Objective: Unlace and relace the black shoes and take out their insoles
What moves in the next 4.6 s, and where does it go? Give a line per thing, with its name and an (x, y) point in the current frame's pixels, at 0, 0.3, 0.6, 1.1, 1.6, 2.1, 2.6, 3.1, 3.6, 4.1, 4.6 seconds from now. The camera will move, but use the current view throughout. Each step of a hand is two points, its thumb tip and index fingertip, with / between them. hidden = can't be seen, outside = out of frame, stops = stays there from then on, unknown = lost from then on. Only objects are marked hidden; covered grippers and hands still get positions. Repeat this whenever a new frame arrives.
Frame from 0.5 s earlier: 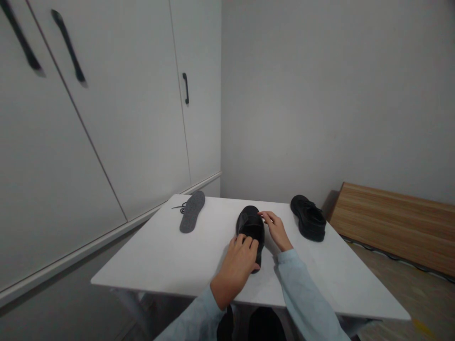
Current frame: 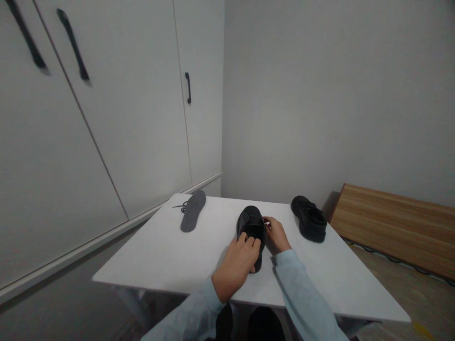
black shoe: (251, 234) (251, 233) (248, 236) (222, 214) (197, 206) (193, 208) stops
black shoe: (309, 219) (309, 219) (309, 219) (309, 219) (309, 219) (309, 219) (309, 219) (309, 219) (309, 219) (309, 219) (299, 217)
left hand: (252, 264)/(256, 248) (250, 263)/(255, 246) (243, 259)/(250, 242) (211, 234)/(223, 220) (190, 221)/(198, 208) (185, 225)/(192, 210) (212, 220)/(212, 209) (253, 232)/(257, 225) (250, 235)/(254, 232) stops
right hand: (267, 226)/(260, 218) (266, 227)/(260, 219) (265, 226)/(260, 218) (267, 227)/(261, 220) (267, 228)/(261, 221) (267, 228)/(261, 222) (267, 228)/(261, 222) (266, 228)/(261, 223) (283, 220)/(278, 213) (307, 221)/(313, 210) unknown

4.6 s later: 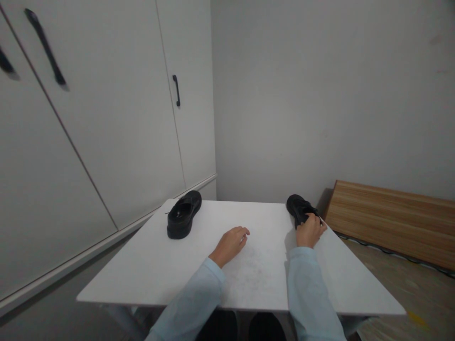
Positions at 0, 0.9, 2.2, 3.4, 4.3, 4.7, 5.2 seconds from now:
black shoe: (292, 217) (274, 215) (244, 238) (247, 241) stops
left hand: (245, 237)/(249, 237) (243, 231)/(247, 231) (246, 228)/(249, 221) (245, 230)/(250, 223) (245, 231)/(245, 216) stops

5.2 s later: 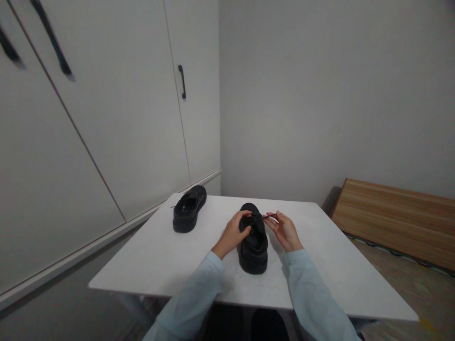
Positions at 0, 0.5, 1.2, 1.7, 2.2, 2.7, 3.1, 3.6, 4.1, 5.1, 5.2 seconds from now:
black shoelace: (259, 219) (262, 220) (259, 221) (249, 219) (254, 221) stops
left hand: (249, 228)/(252, 214) (250, 227)/(254, 216) (250, 224)/(250, 222) (234, 215)/(229, 209) (255, 226)/(252, 221) (252, 227)/(254, 224) (251, 225)/(252, 223) stops
right hand: (275, 210)/(275, 215) (286, 211)/(285, 215) (279, 210)/(279, 212) (260, 220)/(257, 216) (258, 225)/(255, 220) (258, 225)/(255, 222) (258, 225)/(255, 221) (256, 224)/(255, 222) (256, 224)/(255, 224) (258, 222)/(256, 220) (257, 221)/(256, 220)

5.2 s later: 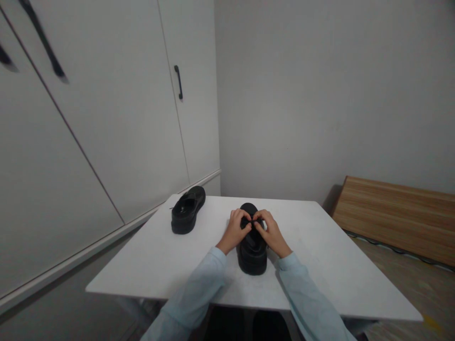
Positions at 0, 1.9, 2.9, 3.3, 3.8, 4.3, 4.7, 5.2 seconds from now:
left hand: (249, 224)/(250, 222) (237, 213)/(236, 210) (246, 217)/(249, 215) (250, 220)/(251, 219) stops
right hand: (256, 222)/(254, 221) (277, 214)/(283, 209) (257, 220)/(258, 222) (256, 219)/(257, 221) (258, 216)/(258, 220) (256, 217)/(260, 213) (260, 215)/(262, 214) (261, 218)/(262, 216)

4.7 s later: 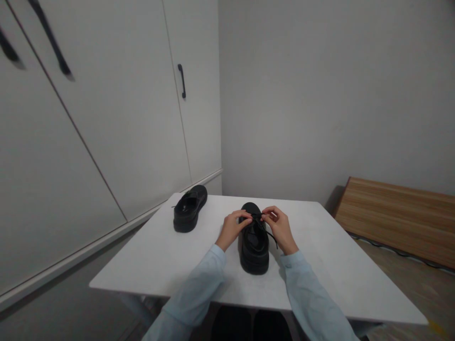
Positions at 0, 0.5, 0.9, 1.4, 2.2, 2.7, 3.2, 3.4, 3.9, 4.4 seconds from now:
right hand: (262, 215)/(264, 213) (263, 217)/(263, 216) (260, 222)/(263, 215) (263, 222)/(263, 214) (274, 220)/(272, 213) (282, 215)/(279, 210) (275, 217)/(271, 210) (261, 220)/(262, 213) (258, 227)/(257, 214) (259, 228)/(257, 214)

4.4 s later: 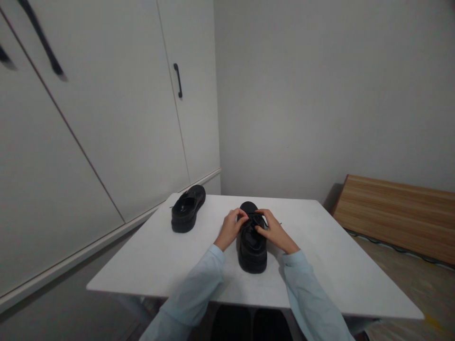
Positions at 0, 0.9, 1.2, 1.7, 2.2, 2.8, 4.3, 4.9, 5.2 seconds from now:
left hand: (248, 217)/(247, 219) (247, 216)/(239, 215) (247, 216)/(240, 216) (245, 222)/(242, 216) (237, 214)/(234, 212) (238, 210)/(233, 210) (245, 216)/(246, 214) (246, 221)/(249, 213) (246, 221)/(249, 214)
right hand: (257, 227)/(255, 213) (258, 227)/(255, 213) (258, 227)/(255, 213) (258, 227)/(255, 213) (258, 227)/(255, 213) (258, 227)/(255, 213) (262, 214)/(260, 218) (258, 218)/(259, 218) (258, 215)/(259, 218)

